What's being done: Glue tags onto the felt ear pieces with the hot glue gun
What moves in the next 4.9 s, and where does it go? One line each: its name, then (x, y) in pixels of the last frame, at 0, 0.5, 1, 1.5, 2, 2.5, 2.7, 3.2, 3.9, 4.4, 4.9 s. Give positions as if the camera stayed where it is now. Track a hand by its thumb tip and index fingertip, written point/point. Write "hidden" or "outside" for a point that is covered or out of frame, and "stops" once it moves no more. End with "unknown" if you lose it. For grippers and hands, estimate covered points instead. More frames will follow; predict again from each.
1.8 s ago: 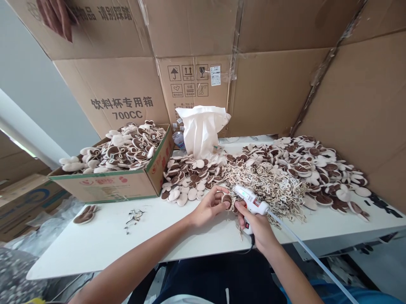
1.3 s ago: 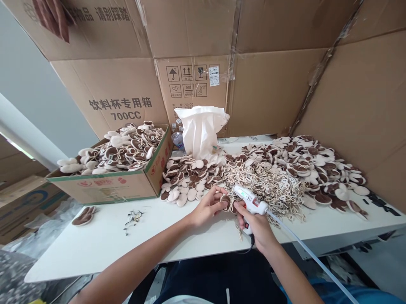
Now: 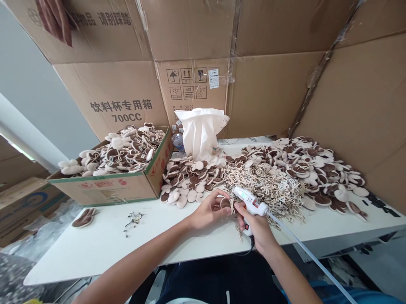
left hand: (233, 210)/(231, 200) (233, 208)/(230, 200) (233, 205)/(229, 197) (233, 206)/(230, 198) (234, 207)/(231, 199) (235, 210)/(233, 206) (236, 213)/(234, 210) (237, 212)/(233, 210) (232, 203)/(228, 196) (227, 196)/(228, 195) (230, 202)/(229, 195)

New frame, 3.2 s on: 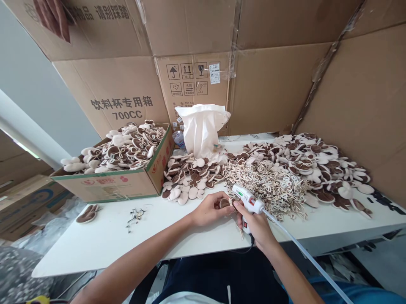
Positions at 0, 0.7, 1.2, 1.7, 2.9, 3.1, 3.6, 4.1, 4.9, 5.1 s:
white hot glue gun: (249, 200) (251, 201) (251, 201) (252, 201) (255, 201) (256, 201) (255, 202) (261, 202) stops
brown and cream felt ear piece: (224, 203) (224, 197) (225, 199) (224, 198) (220, 190) (208, 174) (143, 125) hidden hidden hidden
brown and cream felt ear piece: hidden hidden hidden hidden hidden hidden hidden (219, 177) (212, 183) (221, 189)
left hand: (237, 209)/(234, 207) (233, 201)/(228, 193) (228, 193)/(229, 192) (231, 199)/(229, 192) (226, 195)/(222, 187) (215, 178)/(209, 170) (155, 124)/(145, 118) (220, 182)/(223, 180) (217, 183)/(220, 180) (224, 194)/(224, 190)
right hand: (235, 201)/(236, 208) (238, 198)/(238, 208) (237, 199)/(237, 207) (237, 199)/(239, 207) (243, 197)/(238, 205) (242, 198)/(238, 205) (244, 197)/(236, 204) (247, 198)/(240, 207) stops

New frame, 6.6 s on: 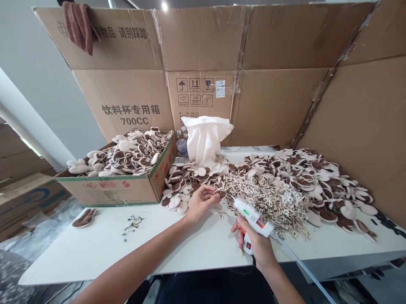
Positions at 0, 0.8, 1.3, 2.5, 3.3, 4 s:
brown and cream felt ear piece: (216, 195) (216, 195) (216, 196) (216, 196) (216, 195) (231, 214)
left hand: (222, 195)/(215, 192) (224, 198)/(217, 193) (223, 198)/(217, 194) (223, 198)/(216, 193) (222, 196)/(215, 192) (231, 210)/(230, 208)
right hand: (238, 215)/(235, 229) (236, 218)/(235, 234) (236, 219)/(238, 234) (236, 219)/(238, 235) (236, 218)/(236, 232) (245, 210)/(241, 215)

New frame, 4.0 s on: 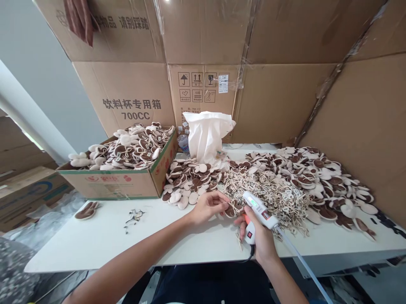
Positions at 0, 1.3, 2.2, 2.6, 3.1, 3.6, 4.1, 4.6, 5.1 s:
left hand: (231, 206)/(230, 204) (222, 222)/(223, 216) (224, 211)/(225, 211) (224, 210)/(224, 208) (222, 208)/(220, 207) (222, 209)/(220, 208) (223, 207)/(221, 207) (223, 205)/(221, 207) (222, 201)/(220, 204)

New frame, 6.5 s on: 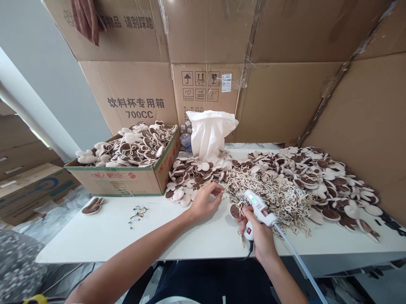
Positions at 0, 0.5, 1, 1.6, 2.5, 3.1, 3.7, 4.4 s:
small tag: (225, 192) (230, 199) (231, 203) (235, 214) (235, 214) (235, 215) (236, 216) (236, 219)
left hand: (222, 194)/(224, 193) (230, 200)/(232, 201) (232, 203)/(231, 201) (236, 215)/(237, 215) (237, 218)/(235, 208) (236, 217)/(234, 209) (235, 215)/(232, 203) (238, 221)/(233, 223)

